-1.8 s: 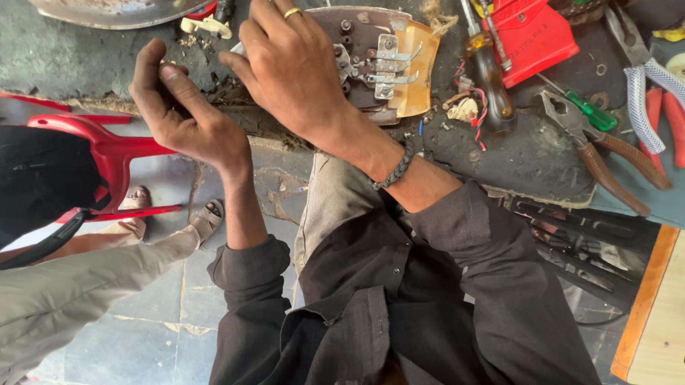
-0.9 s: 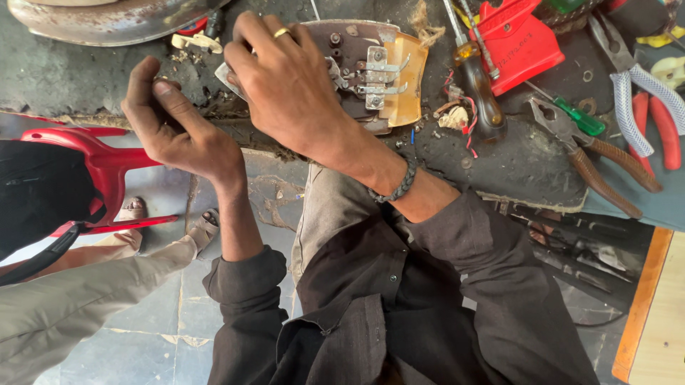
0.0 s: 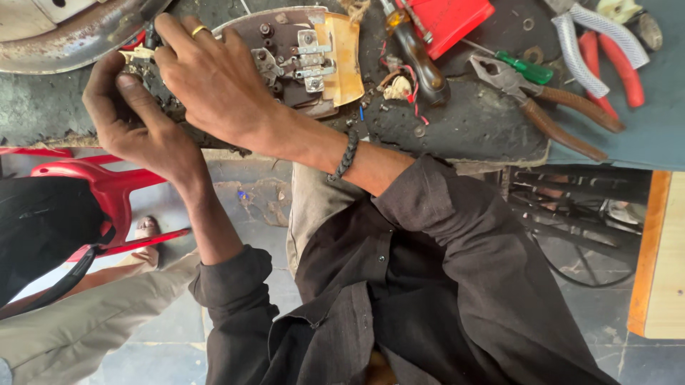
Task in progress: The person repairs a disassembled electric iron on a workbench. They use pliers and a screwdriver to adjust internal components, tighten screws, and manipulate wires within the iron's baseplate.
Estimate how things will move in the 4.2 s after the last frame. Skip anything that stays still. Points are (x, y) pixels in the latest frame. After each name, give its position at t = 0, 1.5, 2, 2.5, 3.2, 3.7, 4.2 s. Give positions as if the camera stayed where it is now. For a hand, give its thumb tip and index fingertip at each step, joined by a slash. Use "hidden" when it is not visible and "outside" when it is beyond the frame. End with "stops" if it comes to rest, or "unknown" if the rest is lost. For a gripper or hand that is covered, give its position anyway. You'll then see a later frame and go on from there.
brown-handled pliers: (532, 98) (554, 107) (603, 75) (537, 26) outside outside outside
iron baseplate with thermostat and terminals: (268, 66) (242, 82) (237, 79) (238, 76) (239, 72) stops
left hand: (116, 75)/(110, 54) (150, 83)/(141, 88) (121, 82)/(120, 72) (131, 81)/(124, 70) (152, 81)/(138, 71) (162, 82)/(145, 71) (164, 79)/(149, 69)
right hand: (188, 76)/(179, 63) (562, 157)/(577, 86) (631, 136)/outside outside outside outside outside

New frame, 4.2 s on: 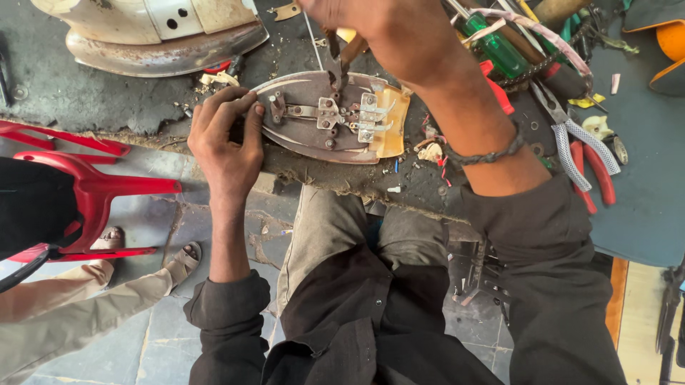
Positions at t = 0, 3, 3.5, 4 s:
brown-handled pliers: (341, 53) hidden hidden (363, 100)
iron baseplate with thermostat and terminals: (323, 114) (328, 127) (322, 136) (321, 135)
left hand: (257, 106)/(252, 95) (258, 114)/(261, 107) (259, 115)/(257, 108) (323, 174)/(262, 106)

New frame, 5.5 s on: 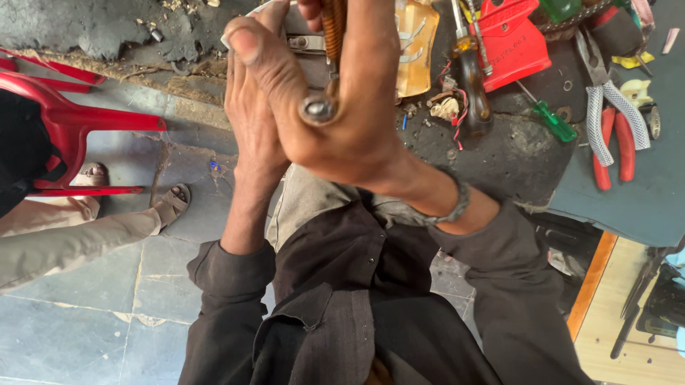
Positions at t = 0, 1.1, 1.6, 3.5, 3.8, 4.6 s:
brown-handled pliers: (330, 59) (350, 61) (344, 55) hidden hidden hidden
iron baseplate with thermostat and terminals: (321, 48) (331, 53) (334, 58) (341, 62) (337, 67) (342, 73)
left hand: (310, 72)/(276, 10) (347, 91)/(293, 30) (341, 99)/(284, 40) (320, 102)/(237, 39) (321, 102)/(238, 40) (323, 96)/(247, 45)
right hand: (254, 38)/(300, 25) (335, 125)/(276, 66) (335, 96)/(288, 44) (307, 71)/(289, 60) (290, 88)/(270, 75) (281, 100)/(261, 79)

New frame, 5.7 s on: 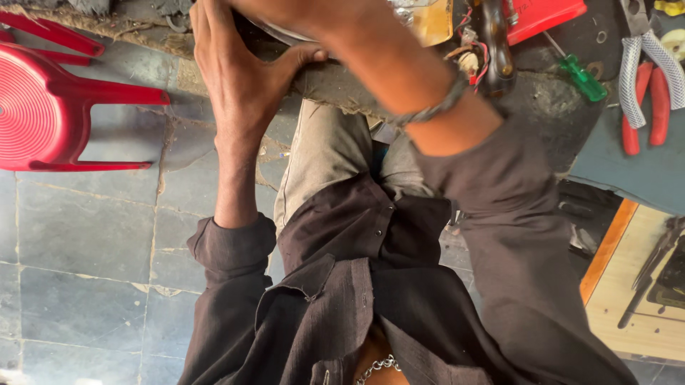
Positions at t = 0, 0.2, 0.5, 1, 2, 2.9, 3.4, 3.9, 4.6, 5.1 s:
iron baseplate with thermostat and terminals: (348, 16) (347, 15) (349, 14) (344, 19) outside outside outside outside outside (352, 2)
left hand: (312, 50)/outside (325, 46)/outside (323, 50)/outside (328, 61)/outside (344, 52)/outside (338, 47)/outside (317, 40)/outside (329, 52)/outside (327, 45)/outside (314, 44)/outside

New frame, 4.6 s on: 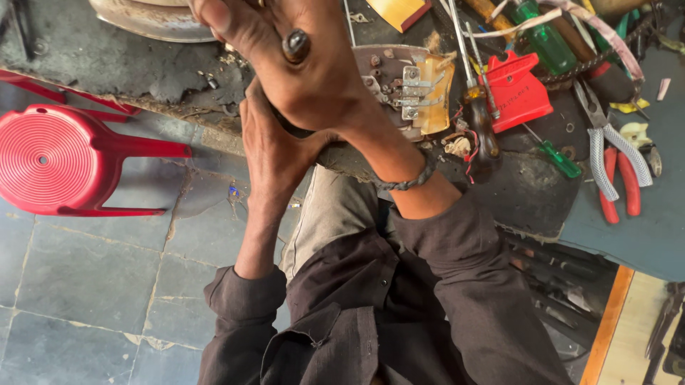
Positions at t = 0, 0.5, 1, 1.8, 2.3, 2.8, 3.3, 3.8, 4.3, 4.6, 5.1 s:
brown-handled pliers: (284, 34) (261, 33) (617, 182) (561, 176) (555, 180) stops
left hand: (338, 126)/(271, 71) (328, 124)/(282, 79) (344, 135)/(285, 77) (333, 87)/(339, 80) (337, 78)/(324, 83) (336, 80)/(320, 81) (350, 105)/(339, 101) (368, 144)/(363, 138) (363, 155)/(358, 149) (362, 143)/(356, 137) (392, 107)/(390, 91)
right hand: (217, 12)/(216, 29) (278, 48)/(263, 29) outside (597, 214)/(597, 213) (583, 210)/(576, 211) (582, 209)/(577, 210) (583, 208)/(575, 209) (486, 180)/(498, 177) (407, 176)/(416, 164) (411, 175)/(416, 165) (420, 177)/(422, 166)

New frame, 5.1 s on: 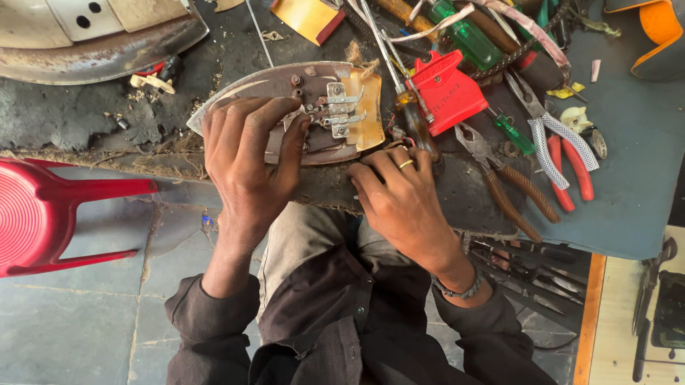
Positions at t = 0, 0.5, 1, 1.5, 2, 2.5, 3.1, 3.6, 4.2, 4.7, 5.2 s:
left hand: (302, 116)/(289, 100) (301, 117)/(290, 102) (294, 118)/(296, 103) (308, 125)/(309, 102) (315, 127)/(308, 107) (313, 125)/(303, 111) (316, 130)/(311, 112) (311, 132)/(317, 115) (302, 130)/(305, 115) (300, 129)/(300, 115) (316, 132)/(312, 114)
right hand: (356, 182)/(355, 170) (372, 168)/(371, 160) (388, 161)/(384, 154) (380, 148)/(377, 140) (352, 114)/(346, 107) (343, 118)/(332, 110) (356, 127)/(340, 115) (366, 115)/(360, 108) (331, 123)/(334, 114) (328, 112)/(329, 106) (358, 107)/(348, 102)

